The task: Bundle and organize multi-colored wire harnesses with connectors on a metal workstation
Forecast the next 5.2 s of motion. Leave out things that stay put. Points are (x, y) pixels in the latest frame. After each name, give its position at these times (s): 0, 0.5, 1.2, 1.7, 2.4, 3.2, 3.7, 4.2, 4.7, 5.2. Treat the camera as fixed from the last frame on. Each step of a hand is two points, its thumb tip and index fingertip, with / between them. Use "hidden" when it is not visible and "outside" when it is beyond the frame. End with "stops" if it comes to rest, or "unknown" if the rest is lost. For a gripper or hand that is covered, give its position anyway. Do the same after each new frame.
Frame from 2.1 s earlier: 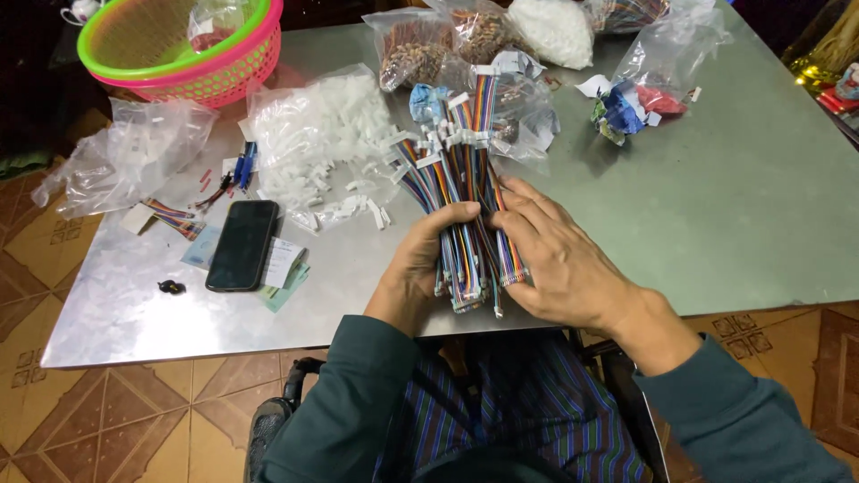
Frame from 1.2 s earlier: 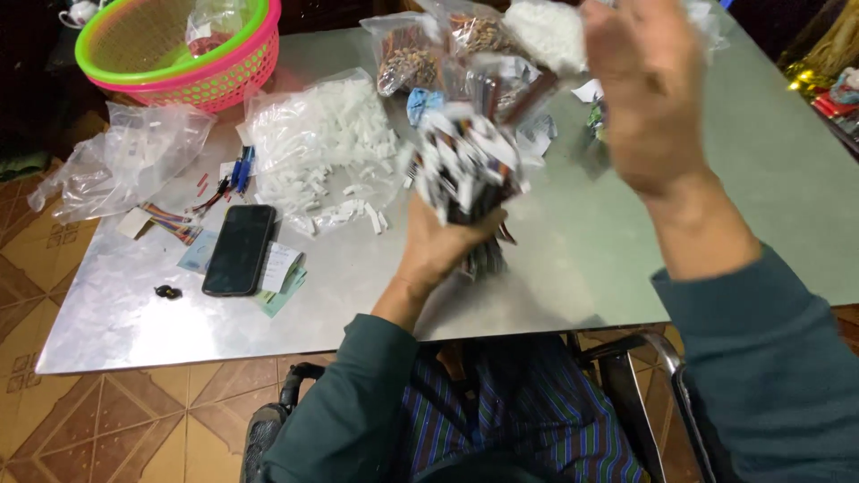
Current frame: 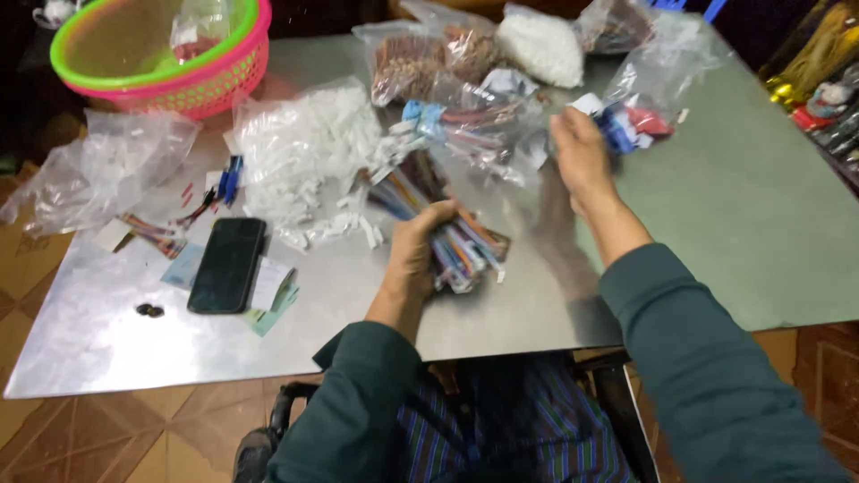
bundle of rainbow wires with white connectors at both ends: (432, 221) (446, 212) (438, 215) (438, 238) (436, 250) (447, 258) (437, 244) (440, 251) (469, 263) (484, 263)
single rainbow ribbon harness: hidden hidden hidden (496, 259) (495, 258) (547, 249) (571, 216) hidden hidden hidden
thin yellow rubber band: hidden hidden hidden hidden hidden hidden hidden hidden (507, 267) (524, 260)
left hand: (461, 207)/(448, 204) (475, 203)/(455, 200) (464, 208)/(458, 206) (458, 234)/(457, 216) (460, 244)/(465, 229) (461, 253)/(486, 230) (456, 240)/(462, 215) (463, 246)/(469, 238) (508, 264)/(504, 236) (520, 266)/(509, 259)
right hand: (554, 119)/(557, 114) (560, 120)/(556, 112) (554, 130)/(555, 132) (539, 256)/(526, 254) (537, 262)/(532, 270) (597, 248)/(605, 270) (612, 233)/(619, 252) (512, 267)/(504, 265) (516, 266)/(526, 235) (533, 263)/(547, 231)

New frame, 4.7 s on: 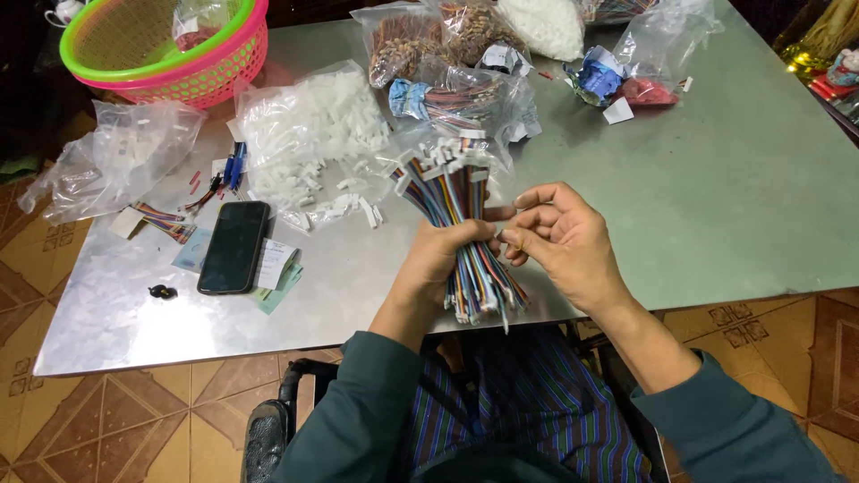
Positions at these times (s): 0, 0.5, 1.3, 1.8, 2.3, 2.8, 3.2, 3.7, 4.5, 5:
bundle of rainbow wires with white connectors at both ends: (462, 231) (477, 230) (471, 293) (506, 300) (501, 313) (495, 334) (488, 285) (534, 252) (706, 157) (706, 157)
thin yellow rubber band: (499, 233) (515, 225) (487, 250) (509, 239) (534, 227) (505, 261) (536, 357) hidden hidden hidden
clear plastic bag: (470, 110) (470, 110) (470, 110) (470, 110) (470, 110) (470, 110) (470, 110) (470, 110) (470, 110) (470, 145)
bundle of rainbow wires with bare terminal ends: (454, 103) (454, 103) (454, 103) (454, 103) (454, 103) (454, 103) (454, 103) (454, 103) (454, 103) (449, 120)
light blue paper wrapper: (408, 99) (408, 99) (408, 99) (408, 99) (408, 99) (408, 99) (408, 99) (408, 99) (408, 99) (412, 118)
left hand: (499, 229)/(496, 203) (512, 232)/(502, 226) (496, 282)/(491, 257) (493, 327)/(496, 289) (465, 331)/(488, 300) (454, 344)/(484, 323) (480, 319)/(483, 288) (532, 229)/(535, 206) (444, 241)/(444, 238) (416, 220)/(408, 209)
right hand: (507, 232)/(518, 202) (523, 227)/(536, 194) (524, 265)/(450, 247) (554, 335)/(486, 217) (560, 355)/(495, 207) (595, 325)/(498, 215) (578, 386)/(526, 312) (526, 317)/(523, 241) (514, 110)/(528, 59) (453, 150)/(466, 120)

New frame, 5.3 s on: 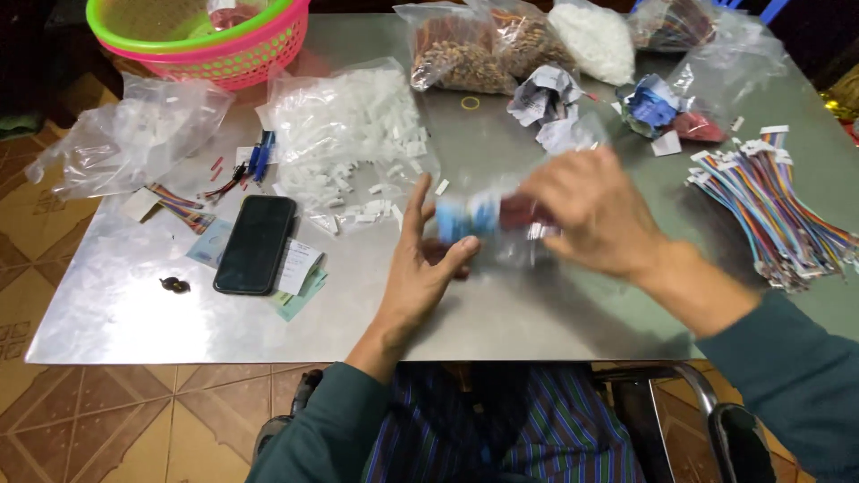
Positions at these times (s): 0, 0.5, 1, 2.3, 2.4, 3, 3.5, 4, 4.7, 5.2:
clear plastic bag: (534, 208) (562, 180) (561, 85) (546, 115) stops
bundle of rainbow wires with bare terminal ends: (513, 215) (483, 208) (479, 198) (490, 209) (499, 221) (481, 286) (487, 293) (483, 290) (490, 289) (499, 302)
light blue paper wrapper: (466, 219) (438, 237) (435, 230) (431, 201) (443, 178) (464, 217) (472, 232) (483, 230) (490, 226) (490, 242)
thin yellow rubber band: hidden hidden hidden (429, 198) (433, 200) (462, 209) (474, 216) (484, 222) (488, 223) hidden
left hand: (476, 237)/(431, 187) (425, 221)/(438, 214) (417, 215)/(427, 219) (396, 217)/(413, 195) (441, 241)/(433, 192) (501, 255)/(488, 245) (509, 271)/(496, 255) (500, 274)/(502, 258) (509, 274)/(503, 253) (525, 283)/(514, 261)
right hand: (544, 231)/(528, 188) (615, 163)/(595, 144) (634, 79)/(629, 56) (504, 242)/(509, 203) (489, 255)/(506, 216) (494, 212)/(490, 197) (495, 212)/(470, 195) (510, 219)/(502, 178) (522, 226)/(519, 181) (508, 227)/(486, 198)

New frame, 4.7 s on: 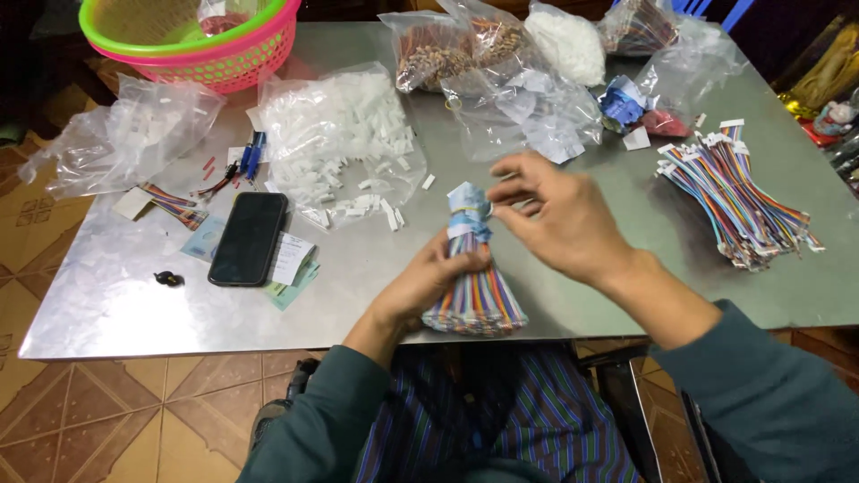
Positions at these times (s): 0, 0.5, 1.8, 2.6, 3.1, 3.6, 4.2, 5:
bundle of rainbow wires with bare terminal ends: (471, 272) (479, 284) (472, 318) (452, 305) (461, 322) (454, 316) (455, 303) (430, 257)
light blue paper wrapper: (468, 212) (468, 225) (515, 255) (493, 228) (515, 256) (509, 254) (497, 226) (630, 82)
thin yellow rubber band: (467, 211) hidden hidden (543, 207) (571, 199) hidden hidden hidden
left hand: (488, 258)/(483, 240) (503, 265)/(493, 247) (505, 339)/(524, 284) (482, 280)/(499, 269) (489, 289)/(510, 283) (488, 278)/(498, 281) (491, 296)/(495, 254) (450, 242)/(446, 205)
right hand: (498, 211)/(493, 169) (485, 214)/(464, 187) (537, 189)/(541, 214) (589, 179)/(573, 193) (581, 198)/(551, 185) (564, 219)/(532, 203) (491, 255)/(505, 199) (652, 90)/(656, 70)

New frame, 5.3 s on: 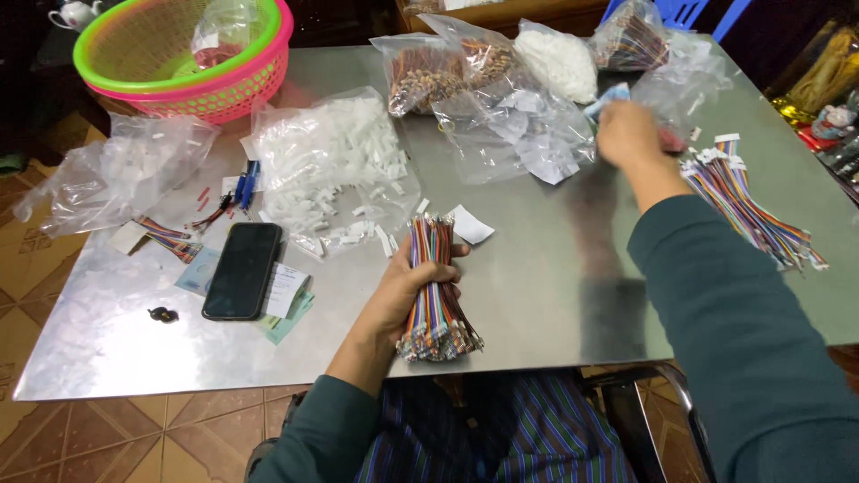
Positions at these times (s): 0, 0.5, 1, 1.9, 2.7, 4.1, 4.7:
bundle of rainbow wires with bare terminal ends: (434, 290) (435, 286) (457, 288) (500, 229) stops
light blue paper wrapper: (611, 102) (602, 115) (623, 121) stops
single rainbow ribbon cable: hidden hidden hidden hidden hidden (521, 204) (540, 225)
left hand: (453, 274)/(448, 236) (454, 273)/(446, 237) (476, 260)/(445, 225) (376, 203)/(353, 180) (396, 213)/(381, 200) (415, 299)/(375, 261) (480, 300)/(465, 244)
right hand: (608, 111)/(611, 125) (620, 82)/(623, 97) (576, 182)/(573, 181) (574, 183)/(579, 179) (570, 184)/(576, 185) (538, 225)/(533, 215) (538, 259)/(539, 251)

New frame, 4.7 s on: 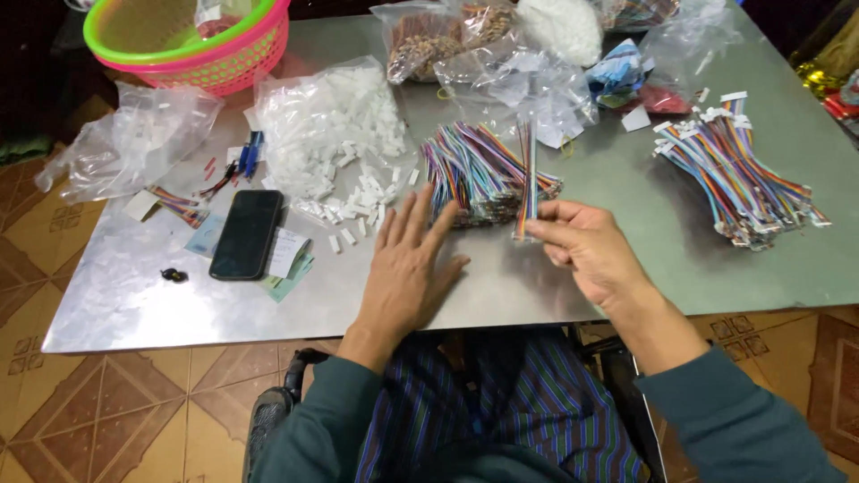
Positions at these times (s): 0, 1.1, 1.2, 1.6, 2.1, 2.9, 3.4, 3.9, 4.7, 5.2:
single rainbow ribbon cable: (528, 185) (519, 238) (520, 240) (489, 231) (495, 241) (519, 296) (516, 359) (516, 326) (519, 306) (515, 287)
left hand: (468, 259)/(454, 205) (498, 306)/(486, 291) (513, 318)/(483, 278) (488, 292)/(486, 295) (485, 295)/(487, 301) (509, 354)/(506, 364) (497, 312)/(490, 299) (476, 287)/(473, 298) (462, 266)/(444, 260) (435, 263)/(431, 261)
right hand: (526, 219)/(527, 212) (498, 271)/(506, 274) (498, 270)/(507, 274) (498, 265)/(491, 269) (489, 285)/(491, 289) (502, 282)/(511, 288) (491, 309)/(499, 319) (474, 302)/(478, 307) (479, 277)/(484, 285) (488, 275)/(492, 282)

